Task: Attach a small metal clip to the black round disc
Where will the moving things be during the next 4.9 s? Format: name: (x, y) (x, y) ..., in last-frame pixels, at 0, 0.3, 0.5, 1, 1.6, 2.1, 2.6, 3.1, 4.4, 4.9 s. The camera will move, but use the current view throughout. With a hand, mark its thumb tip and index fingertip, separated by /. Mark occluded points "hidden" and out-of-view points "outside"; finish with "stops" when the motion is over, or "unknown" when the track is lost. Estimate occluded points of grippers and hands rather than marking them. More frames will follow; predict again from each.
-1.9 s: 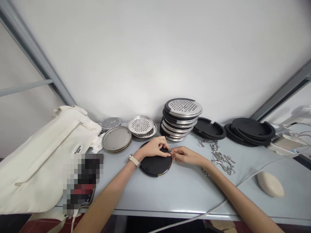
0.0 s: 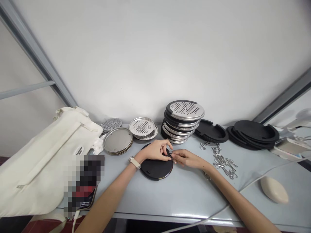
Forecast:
black round disc: (156, 162) (157, 164) (157, 165) (157, 177) (157, 180) (158, 180) (158, 179) (157, 179) (157, 179) (159, 182)
small metal clip: (172, 153) (173, 156) (174, 158) (173, 165) (172, 164) (176, 163) (171, 166) (172, 166) (177, 168) (175, 167)
left hand: (171, 160)/(172, 150) (172, 163)/(171, 153) (171, 163)/(170, 155) (171, 173)/(164, 164) (168, 169)/(163, 168) (171, 173)/(167, 170) (172, 173)/(167, 171) (172, 173)/(166, 171) (171, 174)/(166, 171) (174, 175)/(168, 174)
right hand: (172, 155)/(176, 163) (175, 160)/(180, 165) (175, 161)/(181, 166) (174, 169)/(181, 176) (175, 166)/(176, 170) (178, 162)/(178, 166) (173, 167)/(172, 167) (175, 171)/(171, 169) (181, 169)/(178, 169) (176, 168)/(172, 167)

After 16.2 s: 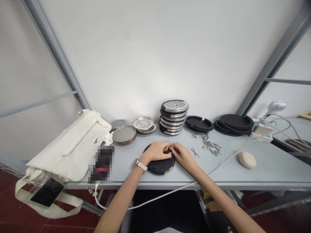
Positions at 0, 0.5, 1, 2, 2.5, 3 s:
left hand: (170, 153)/(166, 152) (167, 158)/(167, 154) (161, 170)/(165, 156) (163, 178)/(166, 157) stops

